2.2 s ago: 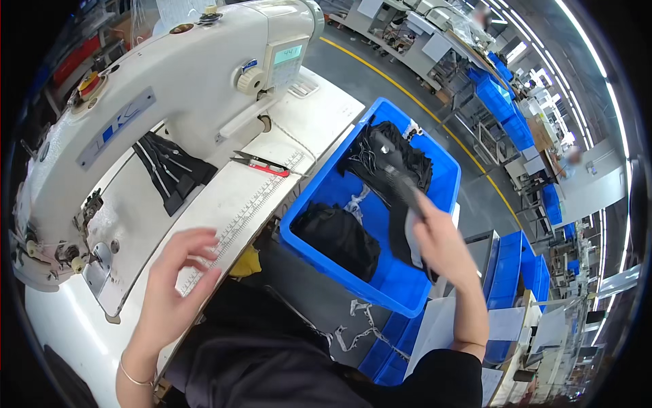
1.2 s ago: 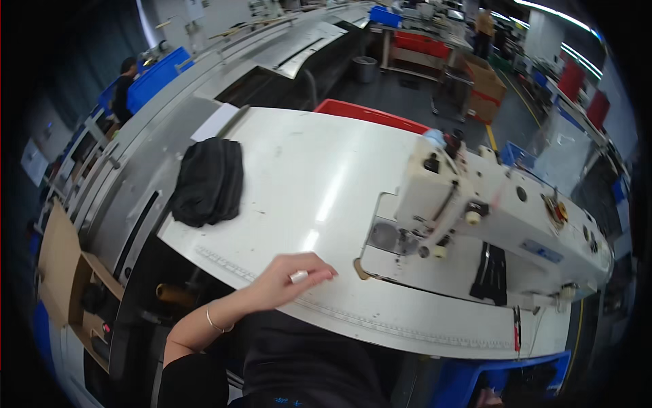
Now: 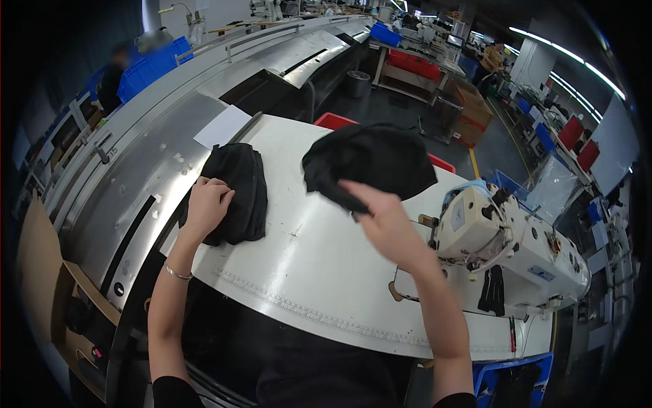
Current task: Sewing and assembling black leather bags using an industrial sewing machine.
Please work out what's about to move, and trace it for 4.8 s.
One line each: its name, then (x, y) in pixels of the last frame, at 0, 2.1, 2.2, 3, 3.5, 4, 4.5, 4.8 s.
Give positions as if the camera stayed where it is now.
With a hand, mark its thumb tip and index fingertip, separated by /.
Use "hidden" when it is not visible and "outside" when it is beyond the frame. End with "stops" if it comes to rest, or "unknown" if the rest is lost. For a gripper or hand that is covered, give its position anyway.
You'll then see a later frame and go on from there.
black fabric bag with white label: (369, 163) (384, 297) (387, 296) (405, 284) (416, 272) stops
left hand: (230, 192)/(229, 189) (404, 252)/(407, 241) (407, 250)/(412, 240) (426, 243)/(431, 233) (399, 236)/(396, 235) (457, 324)/(460, 324) (472, 271)/(475, 262) (477, 266)/(480, 256)
right hand: (357, 211)/(348, 186) (398, 342)/(391, 320) (400, 341)/(394, 318) (407, 320)/(405, 301) (487, 253)/(491, 245) (491, 248)/(496, 242) (493, 253)/(494, 248) (510, 296)/(505, 289)

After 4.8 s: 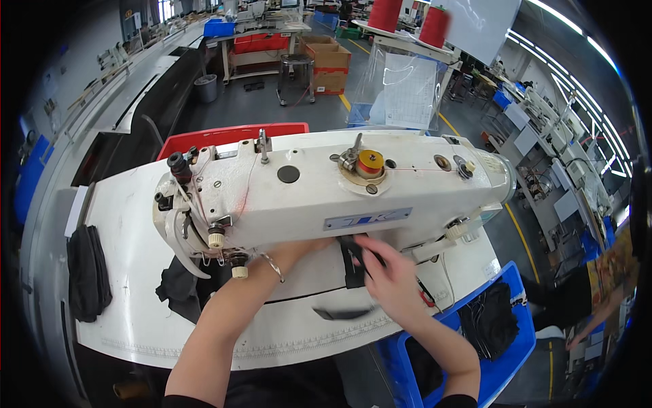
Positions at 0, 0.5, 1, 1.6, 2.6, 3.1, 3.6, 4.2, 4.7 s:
black fabric bag with white label: (188, 288) (188, 288) (188, 288) (188, 288) (174, 257) (169, 247) (161, 243) (161, 245) (166, 247)
black zipper strip: (359, 273) (301, 348) (222, 361) (266, 400) (256, 321) (256, 331) (256, 335) (259, 338) (253, 331)
left hand: (334, 225)/(334, 213) (275, 349)/(278, 343) (197, 338)/(204, 340) (250, 399)/(256, 393) (232, 305)/(239, 290) (224, 303)/(233, 290) (234, 311)/(242, 299) (229, 310)/(239, 297) (231, 305)/(240, 292)
right hand: (370, 254)/(360, 247) (321, 368)/(315, 327) (255, 370)/(251, 367) (262, 402)/(255, 380) (269, 305)/(256, 288) (276, 314)/(257, 308) (270, 307)/(263, 297) (261, 320)/(255, 304) (282, 322)/(275, 310)

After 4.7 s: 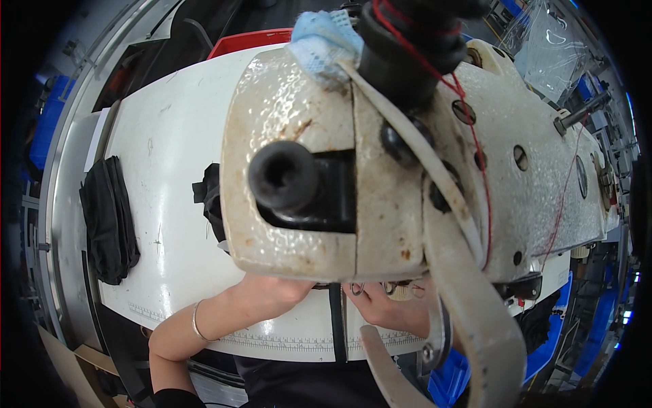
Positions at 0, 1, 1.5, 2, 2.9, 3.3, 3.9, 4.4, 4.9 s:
black fabric bag with white label: (211, 201) (220, 208) (231, 208) (248, 236) (245, 270) (239, 273) (258, 257) (270, 301) (258, 273)
black zipper strip: (337, 314) (336, 308) (340, 305) (336, 310) (339, 314) (337, 316) (339, 300) (336, 300) (335, 286)
left hand: (307, 276)/(325, 260) (310, 268)/(323, 249) (311, 262)/(322, 242) (302, 286)/(304, 278) (314, 298)/(325, 279) (316, 300)/(328, 279) (294, 321)/(290, 315) (307, 347)/(308, 346) (224, 241)/(232, 240)
right hand: (373, 300)/(368, 285) (360, 274)/(350, 267) (369, 268)/(359, 253) (365, 270)/(346, 260) (355, 302)/(345, 290) (354, 296)/(343, 287) (349, 353)/(329, 339) (337, 385)/(323, 347) (356, 360)/(345, 349)

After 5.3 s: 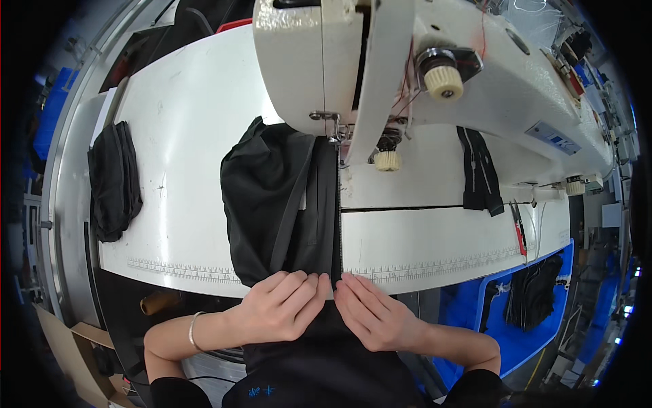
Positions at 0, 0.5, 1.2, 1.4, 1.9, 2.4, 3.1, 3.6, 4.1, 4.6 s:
black fabric bag with white label: (279, 204) (280, 203) (281, 208) (282, 204) (261, 201) (256, 193) (250, 181) (254, 92) (240, 191) (220, 191)
black zipper strip: (337, 224) (338, 227) (339, 221) (339, 218) (348, 262) (366, 257) (366, 233) (375, 262) (297, 295) (323, 249)
left hand: (304, 296)/(320, 280) (306, 299)/(320, 279) (314, 299)/(328, 280) (316, 294)/(326, 277) (312, 234)/(326, 211) (291, 211)/(308, 197) (304, 212)/(322, 192) (304, 175)/(319, 155) (281, 249)/(301, 237) (273, 231)/(265, 196)
right hand: (355, 314)/(346, 296) (354, 316)/(345, 296) (353, 316)/(346, 298) (354, 318)/(346, 298) (353, 258)/(338, 235) (357, 234)/(346, 213) (365, 208)/(372, 215) (358, 206)/(343, 184) (308, 295)/(294, 279) (296, 181)/(291, 185)

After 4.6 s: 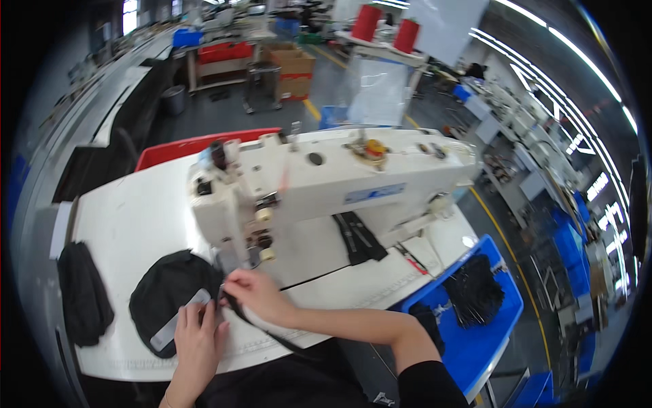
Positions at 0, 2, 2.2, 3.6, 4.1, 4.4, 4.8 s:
black fabric bag with white label: (175, 299) (181, 270) (176, 265) (176, 264) (168, 279) (163, 280) (156, 281)
black zipper strip: (260, 328) (256, 331) (257, 329) (257, 305) (279, 330) (273, 324) (266, 322)
left hand: (220, 323)/(207, 297) (167, 272)/(162, 256) (162, 256)/(160, 244) (231, 273)/(228, 261) (226, 293)/(230, 278) (228, 299)/(234, 282) (234, 306)/(236, 287)
right hand: (226, 284)/(223, 288) (223, 301)/(209, 283) (204, 282)/(199, 268) (283, 376)/(246, 351) (259, 314)/(249, 296) (271, 314)/(254, 294) (268, 307)/(254, 291)

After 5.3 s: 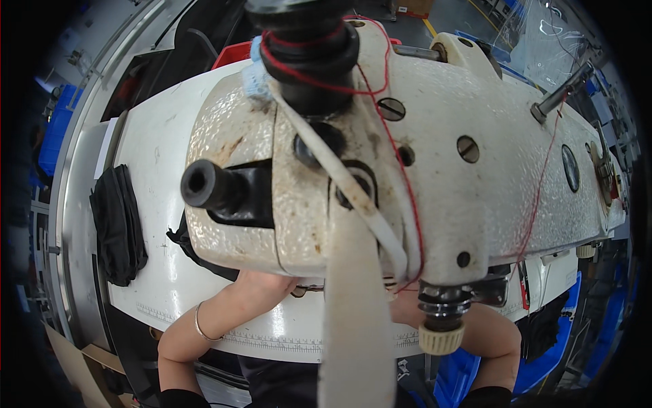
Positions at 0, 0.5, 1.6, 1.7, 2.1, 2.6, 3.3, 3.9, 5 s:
black fabric bag with white label: (188, 248) (199, 267) (208, 273) (208, 275) (204, 254) (216, 244) (217, 214) (214, 218) (225, 209)
black zipper strip: hidden hidden hidden hidden (326, 310) (335, 319) (328, 313) (329, 315) (332, 305)
left hand: (298, 270)/(312, 249) (294, 274)/(304, 255) (308, 269)/(312, 261) (308, 271)/(313, 262) (306, 275)/(313, 260) (310, 279)/(324, 257) (305, 265)/(318, 249) (307, 274)/(318, 260) (305, 254)/(317, 239)
right hand: (342, 275)/(334, 260) (343, 279)/(335, 265) (352, 289)/(346, 282) (356, 295)/(349, 287) (355, 288)/(344, 274) (360, 288)/(349, 280) (360, 282)/(335, 260) (371, 266)/(335, 253) (373, 267)/(345, 252)

